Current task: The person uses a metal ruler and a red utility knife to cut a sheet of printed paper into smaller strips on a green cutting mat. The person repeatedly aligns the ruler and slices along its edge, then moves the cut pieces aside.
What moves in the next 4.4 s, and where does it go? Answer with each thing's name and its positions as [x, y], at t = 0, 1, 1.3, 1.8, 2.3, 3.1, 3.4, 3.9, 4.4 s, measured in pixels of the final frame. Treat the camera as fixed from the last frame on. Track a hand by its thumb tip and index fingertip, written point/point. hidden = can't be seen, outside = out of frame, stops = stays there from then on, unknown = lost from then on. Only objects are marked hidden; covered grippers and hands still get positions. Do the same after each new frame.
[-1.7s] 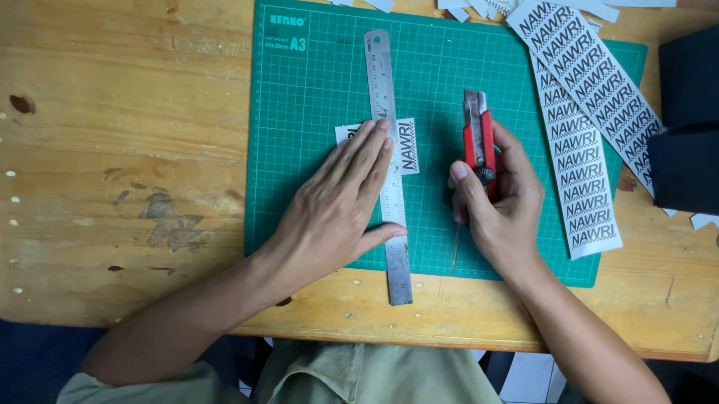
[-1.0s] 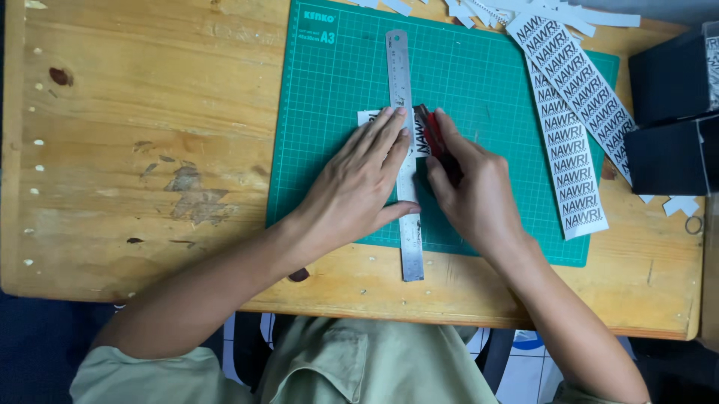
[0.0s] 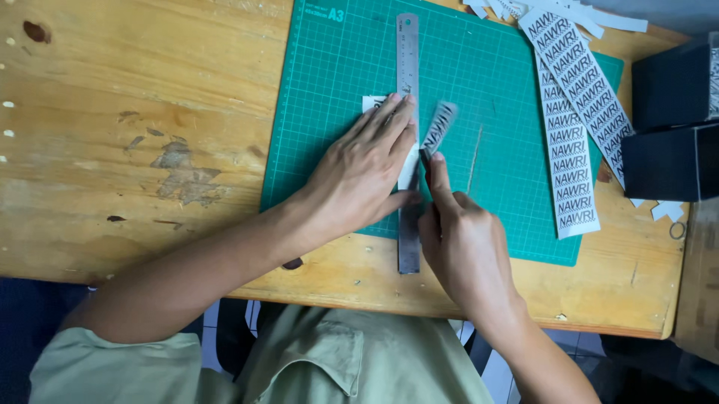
red utility knife: [430, 186] [444, 77] [440, 90] [570, 123] [707, 143] [503, 145] [480, 138] [464, 126] [462, 129]
metal ruler: [408, 144] [408, 144] [408, 144] [408, 144] [408, 144] [410, 147] [402, 153] [394, 156] [398, 149]
small NAWRI label: [439, 126] [396, 17] [404, 39] [570, 38] outside hidden hidden hidden hidden
small NAWRI label: hidden [397, 123] [397, 123] [397, 123] [397, 123] [397, 123] [420, 125] stops
short NAWRI printed paper piece: [373, 113] [373, 113] [373, 113] [373, 113] [373, 113] [373, 113] [392, 124] [393, 122] [389, 118]
left hand: [417, 197]/[415, 124] [424, 122]/[408, 39] [419, 132]/[420, 56] [514, 131]/[580, 69] [665, 100]/outside [450, 151]/[452, 76] [420, 172]/[426, 78] [409, 173]/[413, 82] [412, 176]/[421, 71]
right hand: [433, 211]/[438, 153] [441, 93]/[437, 50] [434, 103]/[430, 59] [559, 129]/[589, 75] [705, 136]/outside [492, 167]/[512, 111] [467, 158]/[489, 104] [453, 147]/[476, 89] [450, 148]/[471, 94]

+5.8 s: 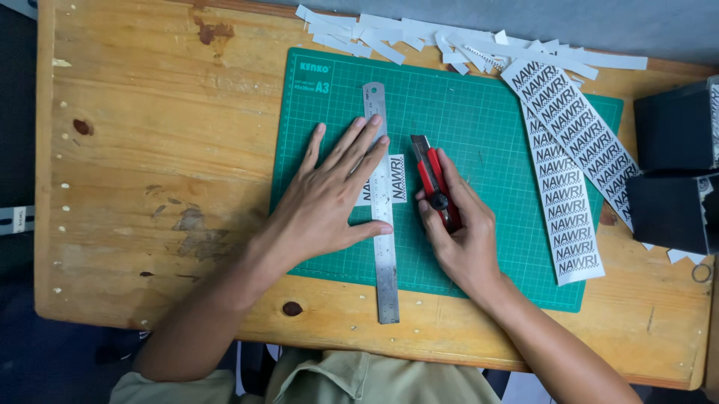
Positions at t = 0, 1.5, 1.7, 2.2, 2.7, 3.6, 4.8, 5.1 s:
red utility knife: [434, 183] [405, 190] [404, 188] [398, 189] [400, 239] [448, 205] [436, 205] [443, 207]
left hand: [393, 231]/[389, 140] [388, 228]/[380, 157] [385, 224]/[380, 160] [384, 228]/[378, 163] [386, 228]/[377, 166] [380, 229]/[385, 169] [380, 232]/[397, 179] [379, 232]/[410, 171]
right hand: [424, 203]/[440, 151] [402, 207]/[407, 161] [401, 206]/[408, 160] [401, 208]/[399, 160] [408, 271]/[401, 218] [448, 225]/[438, 183] [437, 218]/[426, 180] [440, 216]/[433, 176]

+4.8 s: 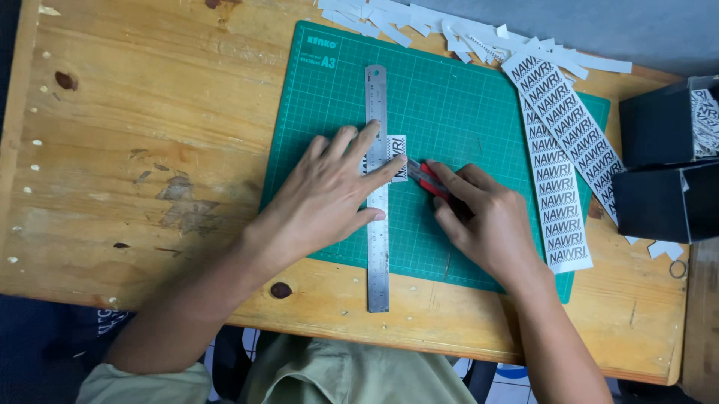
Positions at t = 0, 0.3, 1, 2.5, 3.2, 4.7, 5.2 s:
red utility knife: [438, 187] [446, 188] [537, 162] [486, 162] [486, 162] [468, 167] [466, 168]
metal ruler: [377, 189] [377, 189] [377, 189] [384, 197] [391, 191] [398, 190] [399, 188]
small NAWRI label: [399, 158] [410, 150] [566, 92] hidden hidden hidden hidden
small NAWRI label: hidden hidden hidden [399, 162] [409, 154] [416, 166] [416, 167]
short NAWRI printed paper piece: [369, 153] [369, 153] [369, 153] [369, 153] [392, 149] hidden hidden
left hand: [380, 214]/[402, 159] [379, 215]/[416, 149] [483, 124]/[582, 96] [393, 188]/[396, 129] [399, 178]/[419, 147] [412, 221]/[421, 158] [416, 223]/[407, 159]
right hand: [439, 200]/[430, 162] [443, 196]/[438, 156] [532, 162]/[551, 124] [475, 175]/[497, 128] [472, 172]/[500, 126] [451, 182]/[481, 134] [450, 183]/[482, 134]

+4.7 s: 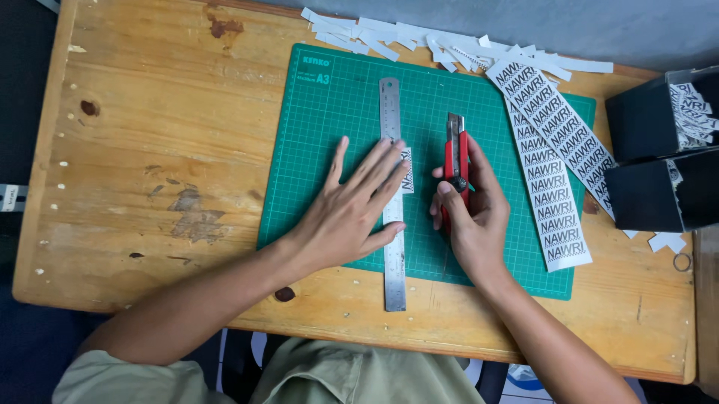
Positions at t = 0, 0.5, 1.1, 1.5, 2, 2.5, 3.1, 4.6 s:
red utility knife: [456, 168] [455, 169] [454, 170] [455, 169] [455, 168] [454, 168] [454, 169] [416, 181]
left hand: [406, 222]/[410, 162] [409, 223]/[398, 163] [409, 225]/[395, 166] [408, 228]/[394, 166] [408, 230]/[394, 167] [407, 230]/[395, 167] [405, 230]/[394, 167] [395, 234]/[388, 177]
right hand: [442, 184]/[467, 136] [441, 184]/[467, 136] [440, 185]/[467, 137] [440, 185]/[466, 137] [440, 185]/[465, 137] [439, 184]/[466, 137] [439, 184]/[465, 137] [409, 197]/[415, 154]

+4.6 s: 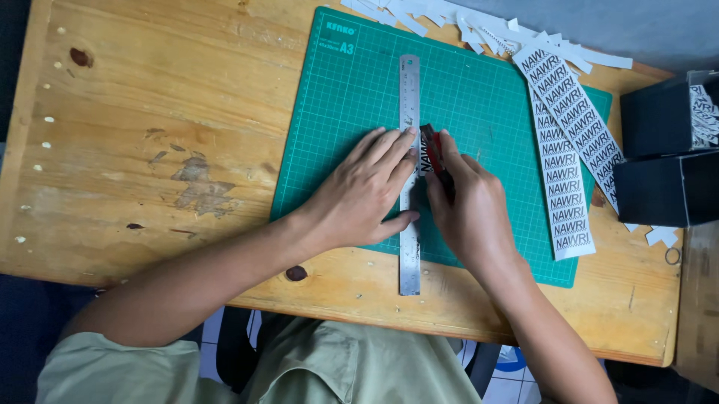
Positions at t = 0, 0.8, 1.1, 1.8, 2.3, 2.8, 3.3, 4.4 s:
red utility knife: [438, 164] [428, 189] [437, 218] [459, 181] [529, 176] [677, 181] [670, 175] [480, 167]
metal ruler: [410, 175] [410, 175] [410, 175] [410, 175] [410, 175] [410, 175] [410, 175] [393, 191]
small NAWRI label: [426, 153] [426, 153] [426, 153] [434, 146] [519, 125] outside hidden hidden
left hand: [414, 217]/[413, 157] [409, 214]/[409, 159] [411, 214]/[411, 154] [409, 213]/[435, 142] [452, 173]/[538, 130] [636, 139]/outside [592, 132]/[696, 108] [395, 219]/[393, 147]
right hand: [430, 180]/[439, 136] [435, 218]/[434, 169] [439, 239]/[438, 193] [445, 190]/[455, 146] [508, 177]/[546, 133] [674, 177]/[709, 156] [656, 177]/[696, 146] [463, 186]/[490, 135]

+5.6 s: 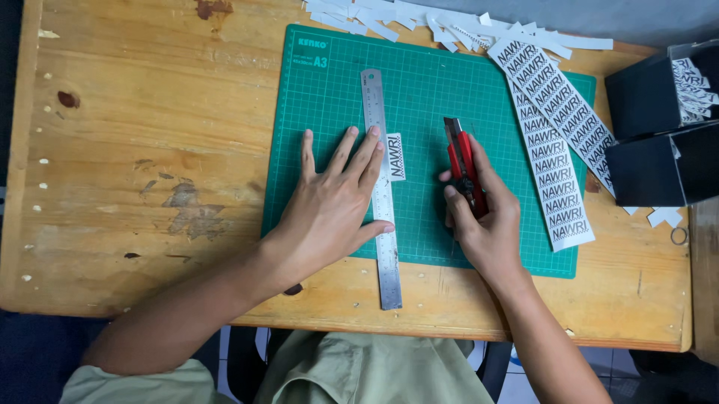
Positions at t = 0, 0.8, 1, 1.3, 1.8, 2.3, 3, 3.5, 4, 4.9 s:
red utility knife: [463, 168] [462, 167] [462, 168] [444, 173] [411, 169] [398, 166] [421, 224] [443, 175] [437, 181] [439, 179]
left hand: [391, 230]/[380, 149] [392, 227]/[380, 150] [393, 229]/[380, 156] [390, 228]/[378, 163] [386, 224]/[380, 162] [382, 225]/[377, 169] [387, 222]/[376, 168] [391, 196]/[381, 154] [387, 192]/[392, 157] [382, 195]/[394, 160]
right hand: [449, 189]/[467, 136] [447, 190]/[464, 136] [448, 190]/[465, 135] [437, 194]/[448, 148] [411, 190]/[412, 141] [406, 196]/[397, 143] [424, 254]/[416, 200] [444, 193]/[431, 155] [439, 194]/[428, 159] [438, 192]/[428, 161]

